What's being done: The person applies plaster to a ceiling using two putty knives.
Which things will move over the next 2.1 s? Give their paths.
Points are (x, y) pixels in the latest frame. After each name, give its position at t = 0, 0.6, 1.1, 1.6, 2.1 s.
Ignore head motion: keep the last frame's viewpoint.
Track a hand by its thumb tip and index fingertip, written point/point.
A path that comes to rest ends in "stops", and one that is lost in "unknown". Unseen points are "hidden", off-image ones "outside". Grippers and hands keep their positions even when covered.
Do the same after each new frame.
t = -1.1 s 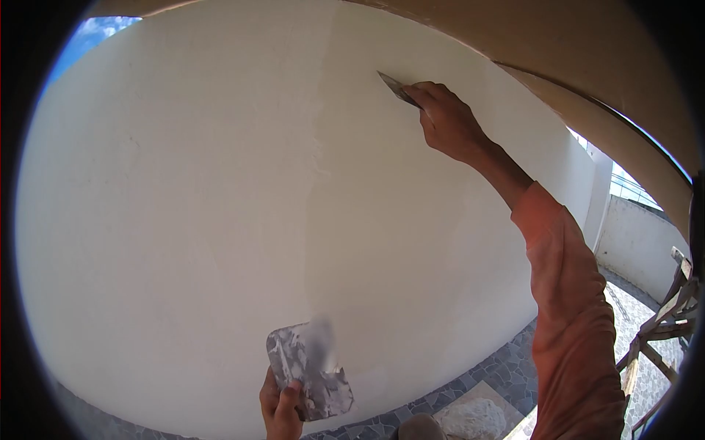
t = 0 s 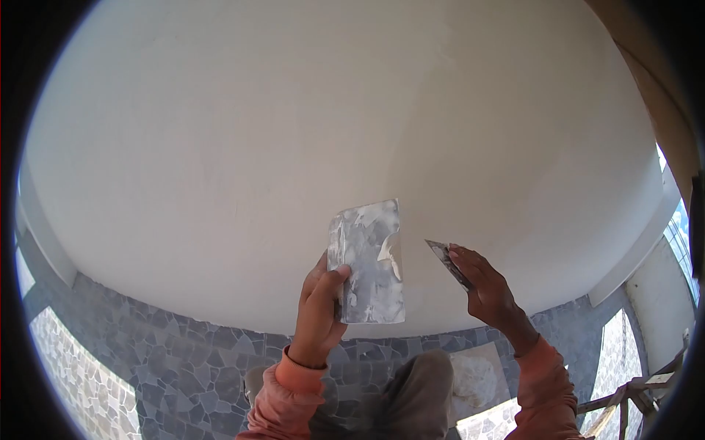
plaster-smeared gray scraper blade: (367, 262) (397, 260) (413, 270) (402, 282) (393, 279)
dark rectangular putty blade: (449, 264) (428, 298) (432, 296) (470, 243) outside
left hand: (344, 270)/(354, 243) (391, 293)/(386, 270) (400, 302)/(401, 267) (393, 296)/(391, 271) (375, 282)/(381, 269)
right hand: (469, 280)/(452, 255) (432, 305)/(427, 298) (433, 304)/(428, 299) (485, 240)/(473, 240) outside

